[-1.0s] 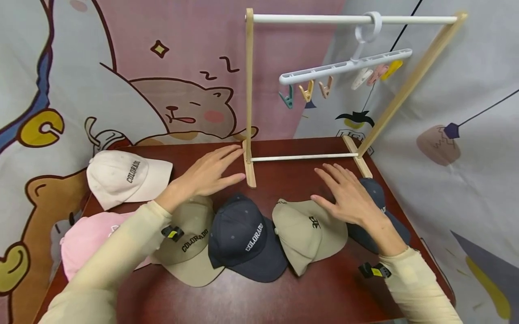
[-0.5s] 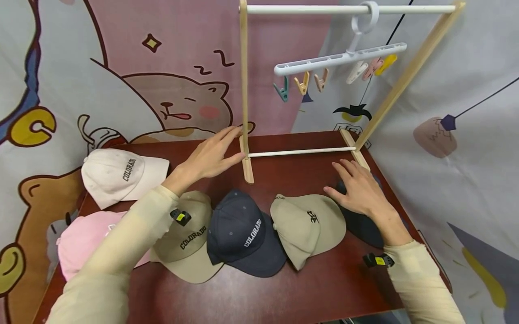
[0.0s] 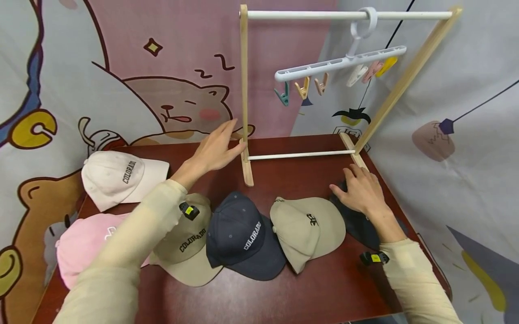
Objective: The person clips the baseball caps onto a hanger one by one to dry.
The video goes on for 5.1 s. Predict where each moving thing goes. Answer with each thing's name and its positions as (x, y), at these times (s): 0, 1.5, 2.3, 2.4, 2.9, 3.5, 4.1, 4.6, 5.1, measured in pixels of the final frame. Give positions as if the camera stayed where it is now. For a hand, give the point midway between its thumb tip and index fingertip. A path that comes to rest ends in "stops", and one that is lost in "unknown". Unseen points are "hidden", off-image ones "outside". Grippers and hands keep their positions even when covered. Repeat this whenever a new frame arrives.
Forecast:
wooden drying rack with white rails: (245, 88) (244, 90) (239, 90) (237, 90) (230, 90) (212, 90) (194, 90) (175, 91) (160, 91)
white hanger with colored clips: (346, 61) (346, 61) (340, 62) (340, 62) (332, 62) (313, 63) (295, 62) (275, 63) (260, 65)
dark blue baseball cap: (358, 219) (369, 205) (370, 201) (371, 202) (352, 205) (355, 203) (358, 195) (333, 180) (336, 178)
left hand: (247, 130) (253, 115) (247, 116) (246, 116) (240, 116) (225, 115) (209, 116) (192, 116) (179, 117)
right hand: (345, 177) (342, 184) (343, 180) (343, 180) (343, 167) (339, 165) (337, 161) (336, 154) (340, 147)

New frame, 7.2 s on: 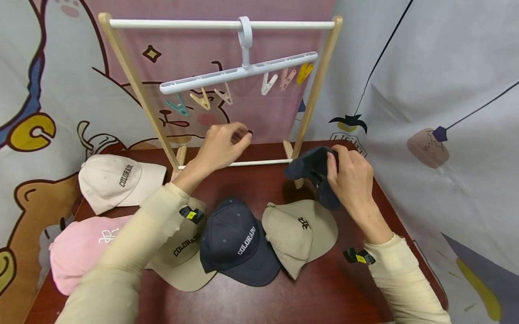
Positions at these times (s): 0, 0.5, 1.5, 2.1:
left hand: (256, 133) (285, 116) (308, 92) (305, 83)

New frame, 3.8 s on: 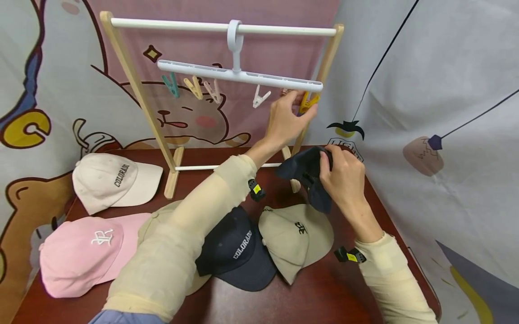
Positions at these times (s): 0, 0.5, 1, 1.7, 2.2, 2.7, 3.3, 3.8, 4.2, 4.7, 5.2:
white hanger with colored clips: (237, 76) (239, 76) (234, 76) (217, 77) (216, 76) (217, 76) (222, 76) stops
dark blue baseball cap: (309, 172) (305, 168) (302, 164) (293, 158) stops
left hand: (319, 100) (322, 108) (315, 112) (302, 109) (302, 109) (302, 109) (305, 110) (306, 110) (306, 111) (305, 114) (305, 117)
right hand: (331, 150) (327, 146) (325, 144) (315, 138) (311, 131) (308, 128) stops

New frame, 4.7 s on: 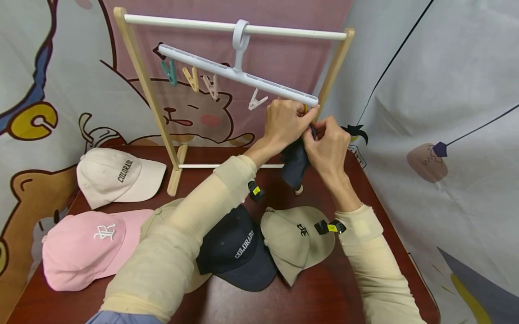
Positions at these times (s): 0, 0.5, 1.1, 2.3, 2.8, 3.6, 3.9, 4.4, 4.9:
dark blue baseball cap: (294, 157) (295, 158) (297, 157) (296, 153) (289, 151) (283, 150) (283, 150) (279, 151) (276, 152)
left hand: (314, 116) (313, 118) (316, 118) (291, 137) (281, 166) (271, 205) (271, 217) (274, 242) (273, 254)
right hand: (318, 126) (318, 126) (321, 124) (318, 127) (312, 128) (304, 131) (302, 132) (301, 132) (297, 131)

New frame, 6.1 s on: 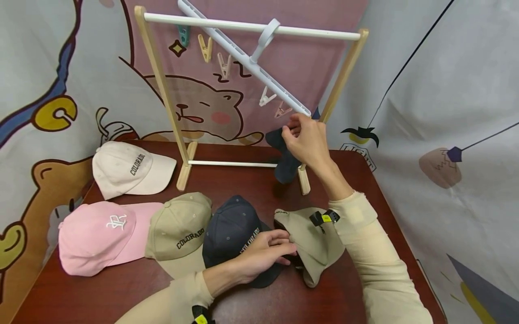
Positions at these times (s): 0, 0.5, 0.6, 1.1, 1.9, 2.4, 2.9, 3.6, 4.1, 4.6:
khaki cap with black emblem: (309, 241) (306, 239) (305, 236) (294, 224) (272, 189) (257, 173) (256, 173) (251, 174) stops
left hand: (300, 242) (300, 231) (299, 226) (298, 204) (289, 167) (278, 149) (273, 147) (267, 146) stops
right hand: (292, 122) (293, 119) (293, 118) (294, 117) (297, 113) (299, 106) (292, 99) (281, 95) stops

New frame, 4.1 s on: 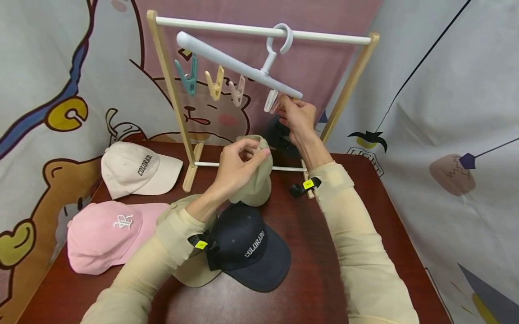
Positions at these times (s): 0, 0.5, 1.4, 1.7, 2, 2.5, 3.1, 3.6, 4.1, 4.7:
white hanger with colored clips: (260, 76) (263, 78) (264, 77) (262, 79) (255, 80) (254, 80) (253, 79) stops
khaki cap with black emblem: (256, 177) (256, 178) (256, 168) (256, 165) (260, 165) (267, 162) (271, 158) (271, 152) (269, 150) (270, 147)
left hand: (272, 149) (273, 149) (269, 140) (270, 138) (274, 139) (284, 136) (289, 133) stops
right hand: (286, 97) (289, 98) (289, 106) (294, 106) (298, 105) (302, 107) (300, 106) (297, 108) stops

